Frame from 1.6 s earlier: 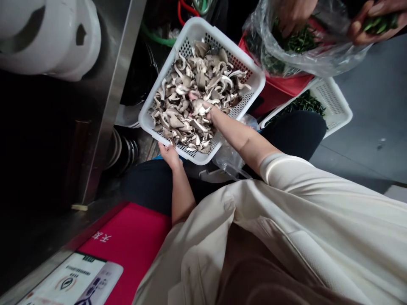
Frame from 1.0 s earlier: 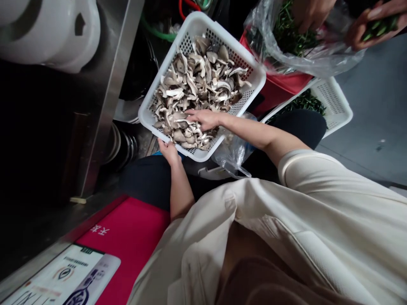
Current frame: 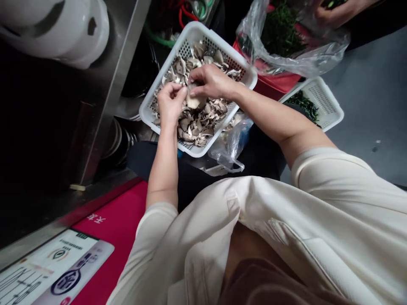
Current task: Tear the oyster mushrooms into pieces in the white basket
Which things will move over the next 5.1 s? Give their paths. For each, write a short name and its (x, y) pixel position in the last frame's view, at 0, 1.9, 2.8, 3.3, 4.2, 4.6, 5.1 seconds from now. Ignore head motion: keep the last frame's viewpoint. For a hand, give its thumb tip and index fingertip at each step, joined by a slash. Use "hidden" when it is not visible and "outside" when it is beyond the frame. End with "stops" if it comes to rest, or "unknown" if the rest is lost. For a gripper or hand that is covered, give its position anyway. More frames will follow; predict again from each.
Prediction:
right hand: (189, 94)/(193, 89) (199, 109)/(194, 104) (200, 74)/(202, 71) (194, 75)/(198, 70) (198, 106)/(196, 103) (189, 104)/(188, 103) (181, 87)/(188, 82)

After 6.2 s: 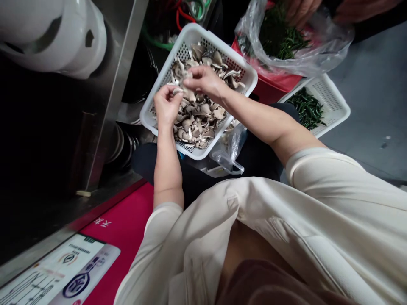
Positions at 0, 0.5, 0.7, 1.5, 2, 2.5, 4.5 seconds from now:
oyster mushroom piece: hidden hidden hidden (193, 91) (187, 85) (182, 91) hidden
left hand: (181, 93)/(177, 92) (194, 120)/(192, 110) (195, 127)/(193, 125) (191, 95)/(191, 94) (170, 77)/(171, 84) (181, 97)/(177, 92) unknown
right hand: (181, 83)/(188, 82) (196, 111)/(191, 105) (197, 103)/(195, 104) (193, 99)/(198, 96) (194, 87)/(195, 87) (178, 94)/(183, 93) (193, 94)/(196, 89)

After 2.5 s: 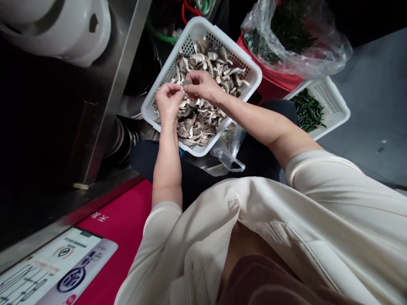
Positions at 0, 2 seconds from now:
right hand: (181, 88)/(186, 87) (195, 90)/(198, 85)

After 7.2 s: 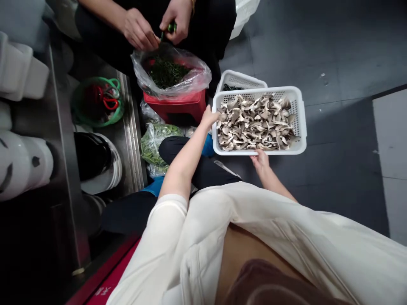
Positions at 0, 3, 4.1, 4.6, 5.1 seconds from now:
white basket of oyster mushrooms: (259, 121) (244, 103) stops
round bag of green beans: (158, 142) (158, 142) (158, 142) (160, 144) (166, 133)
wrapped bundle of long green stalks: (156, 169) (156, 169) (156, 169) (156, 169) (169, 162)

